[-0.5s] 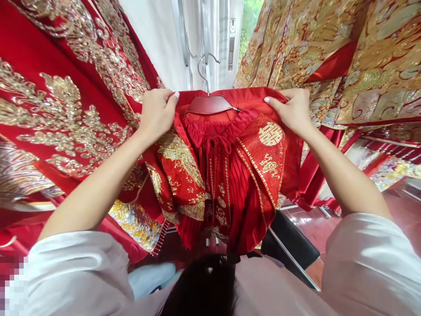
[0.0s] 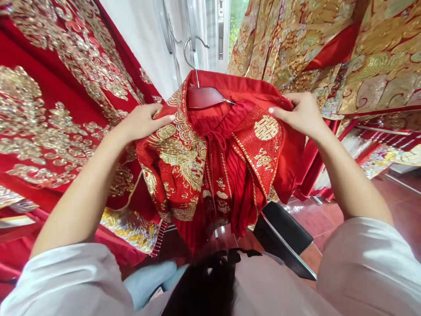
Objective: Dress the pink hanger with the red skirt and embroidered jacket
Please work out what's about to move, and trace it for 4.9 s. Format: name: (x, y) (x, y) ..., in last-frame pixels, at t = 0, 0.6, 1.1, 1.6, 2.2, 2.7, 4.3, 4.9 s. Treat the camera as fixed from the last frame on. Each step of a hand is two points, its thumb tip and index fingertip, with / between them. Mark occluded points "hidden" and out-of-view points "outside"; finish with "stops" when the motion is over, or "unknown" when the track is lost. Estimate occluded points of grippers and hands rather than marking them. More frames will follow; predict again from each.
red gold-embroidered jacket: (181, 162) (183, 170) (188, 154) (201, 159) (202, 160) (200, 161) (204, 155) (207, 150)
red pleated skirt: (232, 162) (232, 162) (234, 167) (202, 129) stops
left hand: (174, 114)/(169, 119) (181, 108)/(180, 94) (243, 110)/(245, 103) (212, 177)/(218, 170) (170, 96)/(171, 114) (173, 83)/(165, 106) (161, 158)/(140, 151) (185, 192)/(186, 189)
right hand: (270, 112)/(277, 114) (262, 117)/(259, 114) (303, 84)/(290, 86) (238, 131)/(239, 136) (232, 100)/(239, 115) (233, 105)/(236, 109) (268, 164)/(279, 153) (224, 173)/(231, 160)

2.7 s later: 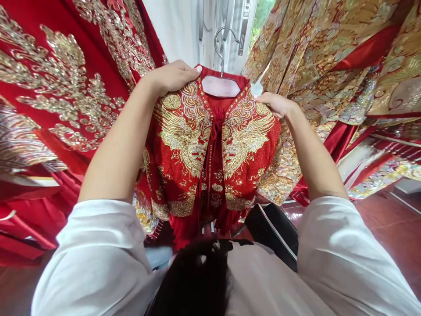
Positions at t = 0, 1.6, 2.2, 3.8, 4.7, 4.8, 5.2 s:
red gold-embroidered jacket: (212, 149) (217, 145) (218, 141) (219, 141) (218, 142) stops
left hand: (200, 69)/(188, 91) (177, 140)/(158, 132) (193, 179)/(193, 176) (205, 211)/(201, 210) (221, 207)/(214, 201) stops
right hand: (250, 99)/(253, 103) (277, 161)/(290, 152) (232, 165)/(240, 154) (228, 211)/(228, 209) (222, 211)/(225, 210) (222, 211)/(226, 210) (222, 208)/(225, 208)

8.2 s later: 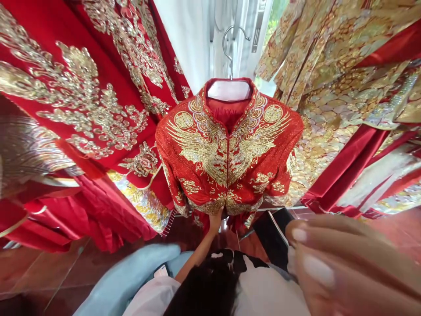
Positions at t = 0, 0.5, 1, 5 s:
red gold-embroidered jacket: (228, 154) (227, 154) (227, 156) (282, 240)
red pleated skirt: (228, 112) (228, 112) (228, 112) (227, 157)

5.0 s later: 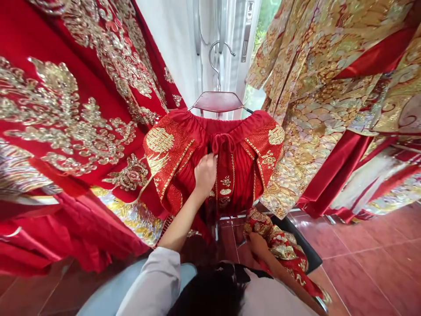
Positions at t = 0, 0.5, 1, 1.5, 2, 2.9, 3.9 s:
red gold-embroidered jacket: (280, 250) (281, 265) stops
red pleated skirt: (220, 167) (216, 173) (216, 177) (218, 180) (217, 174) (217, 176) (222, 184)
left hand: (215, 159)/(213, 156) (215, 202)/(212, 205) (211, 170)/(212, 170) (213, 176)/(214, 174) (212, 180)/(212, 181) (194, 143)/(179, 135) (149, 149)/(147, 149)
right hand: (250, 237)/(247, 239) (233, 153)/(224, 139) (238, 155)/(229, 159) (233, 206)/(221, 200) (219, 181)/(218, 187) (249, 141)/(260, 136) (284, 131)/(286, 130)

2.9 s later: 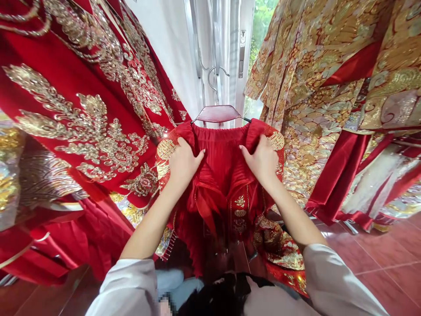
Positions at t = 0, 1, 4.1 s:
red pleated skirt: (220, 180) (226, 188) (234, 176)
left hand: (198, 151)/(185, 145) (159, 158)/(158, 158) (251, 119)/(239, 120)
right hand: (248, 146)/(259, 141) (282, 135)/(283, 133) (280, 119)/(283, 113)

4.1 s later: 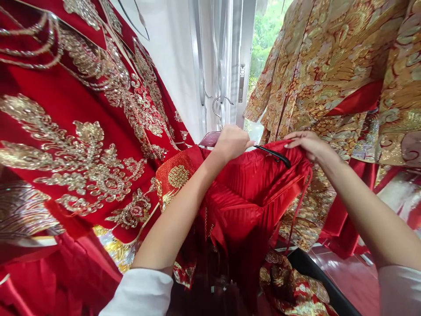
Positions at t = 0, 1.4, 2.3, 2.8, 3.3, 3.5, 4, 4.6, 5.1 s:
red pleated skirt: (237, 202) (226, 195) (226, 204) (222, 204) (222, 200) (222, 200) (222, 201) (222, 193) (223, 195)
left hand: (254, 143)/(242, 144) (186, 133)/(187, 151) (186, 145)/(183, 158) (192, 153)/(191, 160) (193, 134)/(189, 150) (197, 150)/(191, 153) (196, 173)/(176, 161) (217, 217)/(219, 217) (230, 226)/(224, 221)
right hand: (283, 143)/(286, 138) (254, 140)/(257, 151) (265, 147)/(269, 155) (266, 150)/(264, 153) (246, 140)/(248, 146) (248, 145)/(248, 149) (266, 165)/(267, 153) (234, 217)/(239, 225) (244, 221)/(253, 228)

